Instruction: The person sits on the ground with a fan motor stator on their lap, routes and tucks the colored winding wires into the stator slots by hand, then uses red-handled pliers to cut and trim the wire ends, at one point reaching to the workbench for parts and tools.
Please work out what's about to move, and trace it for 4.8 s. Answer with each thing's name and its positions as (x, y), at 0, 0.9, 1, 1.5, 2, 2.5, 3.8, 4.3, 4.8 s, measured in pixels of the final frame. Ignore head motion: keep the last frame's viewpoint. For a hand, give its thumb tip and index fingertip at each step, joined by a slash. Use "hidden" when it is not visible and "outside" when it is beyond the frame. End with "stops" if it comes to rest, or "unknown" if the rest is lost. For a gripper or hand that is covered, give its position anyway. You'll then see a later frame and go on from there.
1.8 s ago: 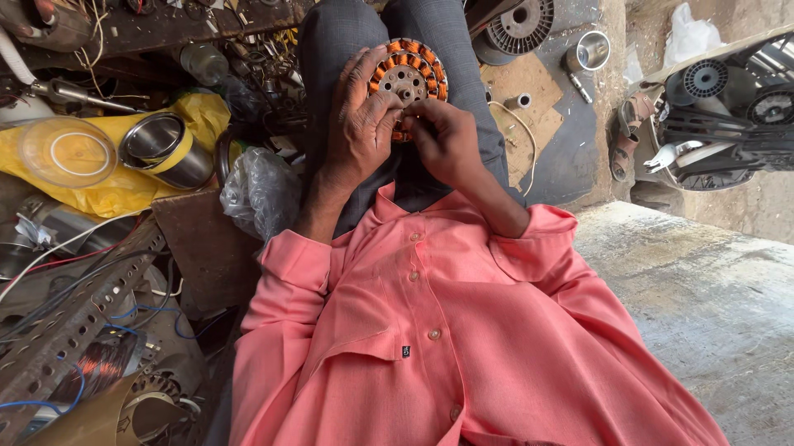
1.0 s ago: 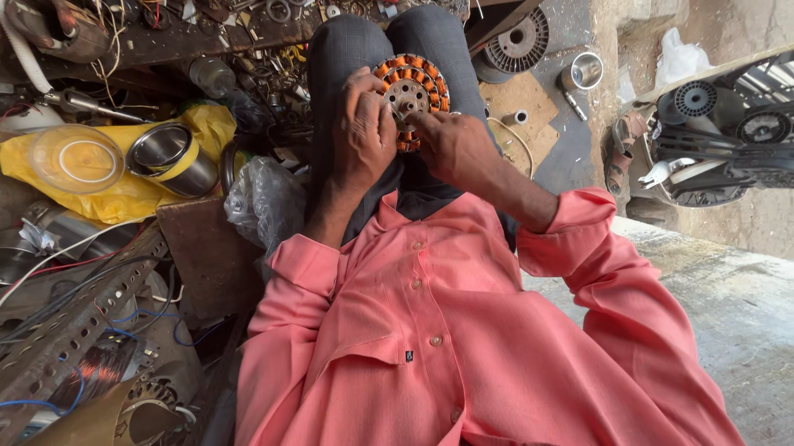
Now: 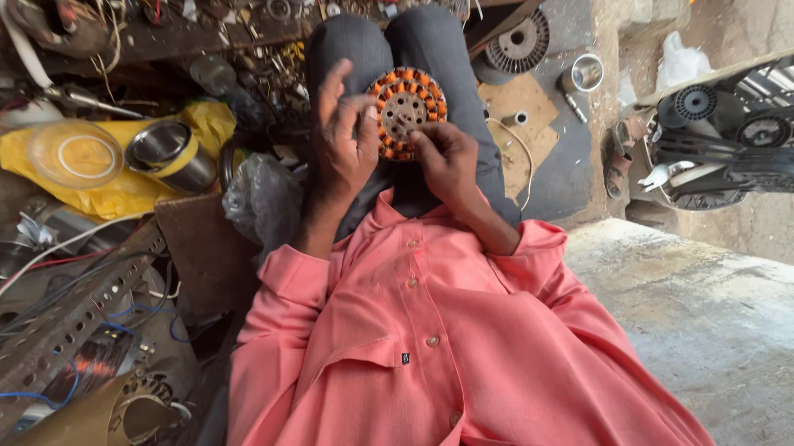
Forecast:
fan motor stator with orange windings: (406, 113) (406, 108) (405, 113) (401, 109) (404, 113) (404, 112) (391, 60) stops
left hand: (376, 116)/(374, 106) (399, 133)/(399, 126) (398, 135)/(399, 129) (396, 138)/(394, 130) (403, 143)/(397, 139) (399, 141)/(389, 138) (392, 59)/(386, 48) (374, 80)/(392, 49) (382, 79)/(382, 82)
right hand: (416, 134)/(414, 134) (417, 133)/(423, 122) (415, 139)/(416, 131) (408, 143)/(403, 140) (414, 140)/(413, 143) (419, 156)/(419, 148) (436, 17)/(439, 11) unknown

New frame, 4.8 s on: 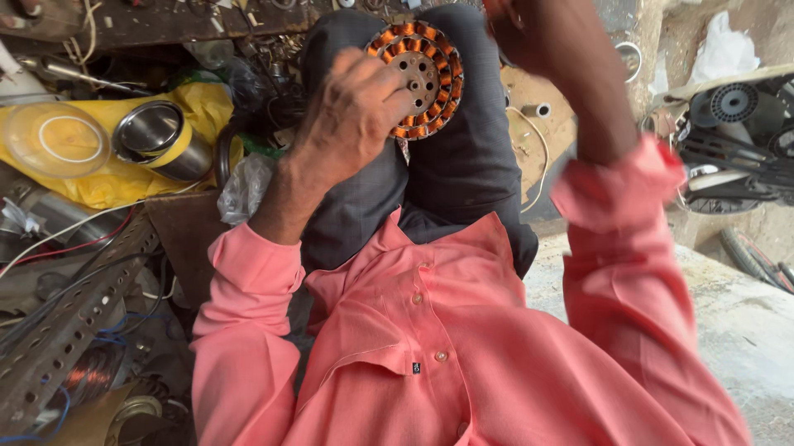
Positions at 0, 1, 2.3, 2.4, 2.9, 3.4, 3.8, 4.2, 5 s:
fan motor stator with orange windings: (411, 81) (410, 78) (405, 71) (407, 71) (410, 72) (409, 74) (406, 75) (410, 80) (345, 112)
orange-handled scissors: hidden hidden (415, 127) (414, 125) (417, 127) (420, 124) (409, 103) (448, 203) (459, 210)
left hand: (399, 102)/(398, 104) (404, 115)/(424, 101) (415, 114)/(420, 107) (416, 115)/(420, 109) (421, 116)/(421, 113) (419, 114)/(420, 114) (428, 129)/(429, 129) (246, 16)/outside (295, 170)/(348, 41)

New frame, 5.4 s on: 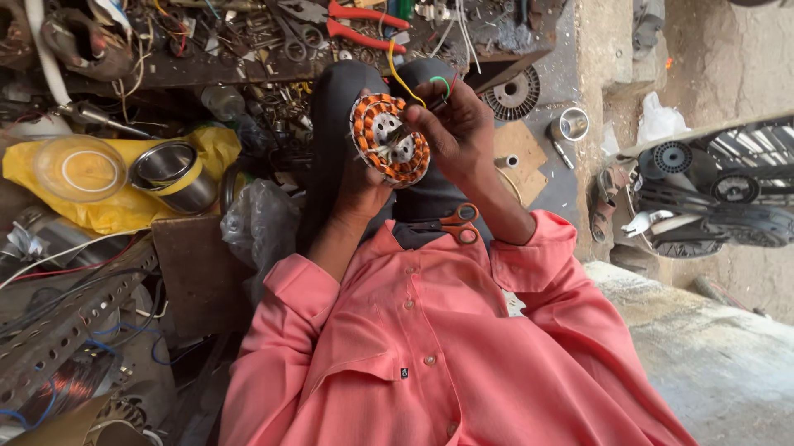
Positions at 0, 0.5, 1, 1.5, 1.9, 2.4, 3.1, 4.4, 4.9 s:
fan motor stator with orange windings: (390, 138) (398, 117) (400, 120) (409, 120) (408, 120) (411, 119) (401, 116) hidden hidden
orange-handled scissors: (450, 224) (450, 224) (450, 224) (450, 224) (450, 224) (450, 224) (450, 224) (437, 219) (433, 211)
left hand: (379, 169)/(375, 105) (404, 148)/(378, 114) (410, 136)/(406, 122) (416, 118)/(412, 114) (409, 114)/(409, 110) (421, 117)/(425, 110) (421, 141)/(414, 108) unknown
right hand: (413, 112)/(420, 87) (423, 121)/(418, 104) (430, 106)/(429, 104) (409, 138)/(414, 117) (406, 132)/(413, 112) (406, 135)/(409, 119) (443, 96)/(437, 104) (448, 232)/(444, 219) (449, 236)/(440, 205)

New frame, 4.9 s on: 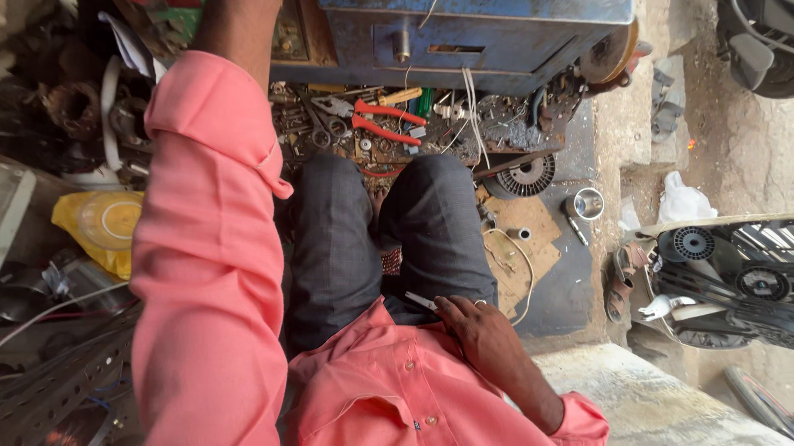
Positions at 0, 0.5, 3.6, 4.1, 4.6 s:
orange-handled scissors: (432, 305) (438, 233) hidden hidden hidden
right hand: (447, 331)/(440, 298) (445, 256)/(448, 229) (400, 260)/(400, 240) (401, 259)/(401, 239) (405, 251)/(403, 236)

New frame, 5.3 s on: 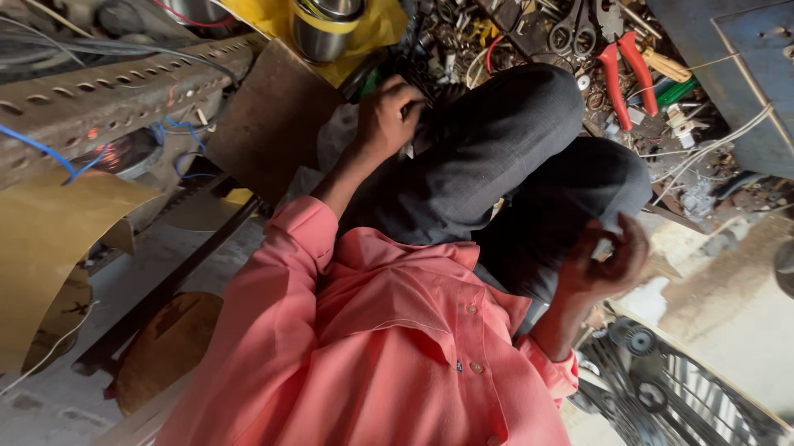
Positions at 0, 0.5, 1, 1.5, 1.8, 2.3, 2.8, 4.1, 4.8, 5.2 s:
left hand: (418, 102)/(416, 98) (413, 66)/(408, 66) (455, 69)/(454, 67) (476, 73)/(472, 72) (487, 72)/(482, 71) (494, 75)/(488, 75) (503, 79)/(496, 79) (578, 86)/(598, 54) (503, 169)/(517, 141) (534, 193)/(550, 170)
right hand: (595, 222)/(617, 214) (605, 214)/(640, 209) (600, 215)/(636, 210) (600, 219)/(639, 214) (603, 219)/(643, 217) (604, 220)/(645, 217) (607, 218)/(646, 210) (440, 243)/(442, 231) (422, 247)/(428, 231) (437, 244)/(441, 231)

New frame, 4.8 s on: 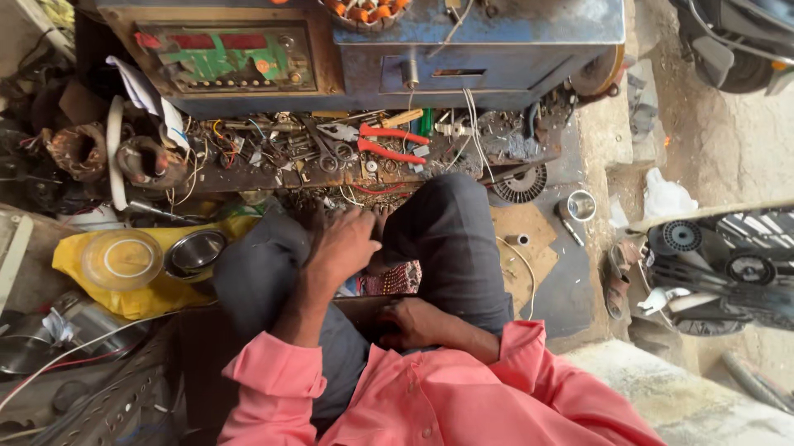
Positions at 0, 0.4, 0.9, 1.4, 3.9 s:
left hand: (379, 245)/(370, 222) (421, 236)/(414, 214) (394, 229)/(391, 206) (408, 231)/(402, 209) (297, 144)/(296, 146)
right hand: (386, 345)/(383, 328) (391, 333)/(387, 321) (511, 307)/(513, 291) (508, 304)/(496, 298) (386, 149)/(386, 138)

